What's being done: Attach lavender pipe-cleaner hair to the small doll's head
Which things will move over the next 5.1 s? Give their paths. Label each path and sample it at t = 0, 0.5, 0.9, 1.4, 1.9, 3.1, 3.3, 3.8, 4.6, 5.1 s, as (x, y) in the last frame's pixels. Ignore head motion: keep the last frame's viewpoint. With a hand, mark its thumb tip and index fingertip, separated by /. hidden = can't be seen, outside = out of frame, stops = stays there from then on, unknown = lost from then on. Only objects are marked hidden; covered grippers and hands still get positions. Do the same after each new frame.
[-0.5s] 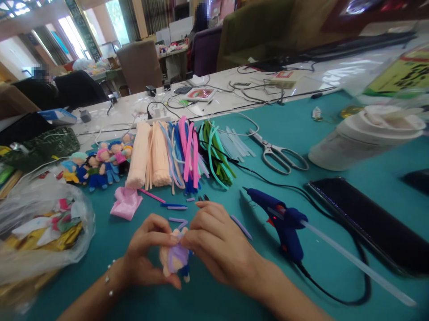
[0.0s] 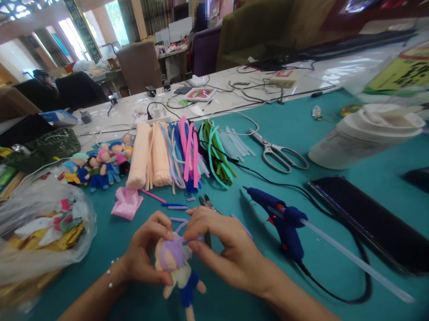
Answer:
small pipe-cleaner doll with lavender hair and blue skirt: (180, 272) (182, 271) (178, 266) (174, 265) (168, 265) (171, 281) (170, 275) (171, 259) (171, 259) (170, 253)
short lavender pipe-cleaner piece: (183, 239) (182, 237) (180, 232) (175, 239) (173, 240) (180, 249) (182, 245) (182, 236) (182, 235) (182, 227)
left hand: (169, 292)/(174, 239) (164, 288)/(172, 236) (153, 275)/(164, 227) (146, 258)/(160, 222) (145, 252)/(160, 224) (151, 268)/(169, 235) (153, 256)/(171, 231) (159, 238)/(171, 215) (163, 236)/(174, 216) (165, 223)/(179, 216)
right hand: (189, 236)/(183, 244) (188, 235)/(184, 242) (191, 232)/(185, 235) (182, 245)/(176, 242) (187, 249)/(175, 249) (181, 252)/(179, 242) (181, 249)/(179, 239) (181, 239)/(177, 226) (182, 236)/(177, 227) (181, 229)/(179, 223)

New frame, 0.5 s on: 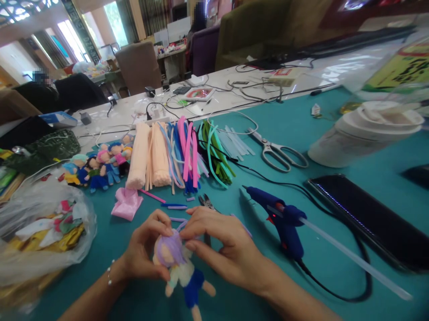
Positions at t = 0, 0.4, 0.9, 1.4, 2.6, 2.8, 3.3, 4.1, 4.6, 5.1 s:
small pipe-cleaner doll with lavender hair and blue skirt: (181, 270) (178, 266) (173, 264) (167, 265) (170, 281) (170, 275) (171, 259) (171, 259) (169, 253) (172, 252)
short lavender pipe-cleaner piece: (181, 237) (179, 232) (174, 238) (172, 239) (179, 249) (181, 245) (182, 236) (181, 234) (181, 227) (182, 226)
left hand: (163, 288)/(172, 236) (152, 275)/(163, 227) (145, 258)/(159, 222) (144, 252)/(159, 224) (151, 268)/(168, 235) (153, 256)/(171, 231) (159, 238)/(171, 215) (162, 236)/(173, 216) (165, 223)/(179, 216) (166, 226)/(177, 213)
right hand: (187, 234)/(183, 242) (189, 231)/(184, 235) (181, 244)/(176, 242) (186, 249)/(174, 249) (180, 252)/(178, 242) (180, 249)/(179, 239) (180, 239)/(176, 226) (181, 236)/(177, 227) (180, 229)/(178, 223) (186, 230)/(179, 223)

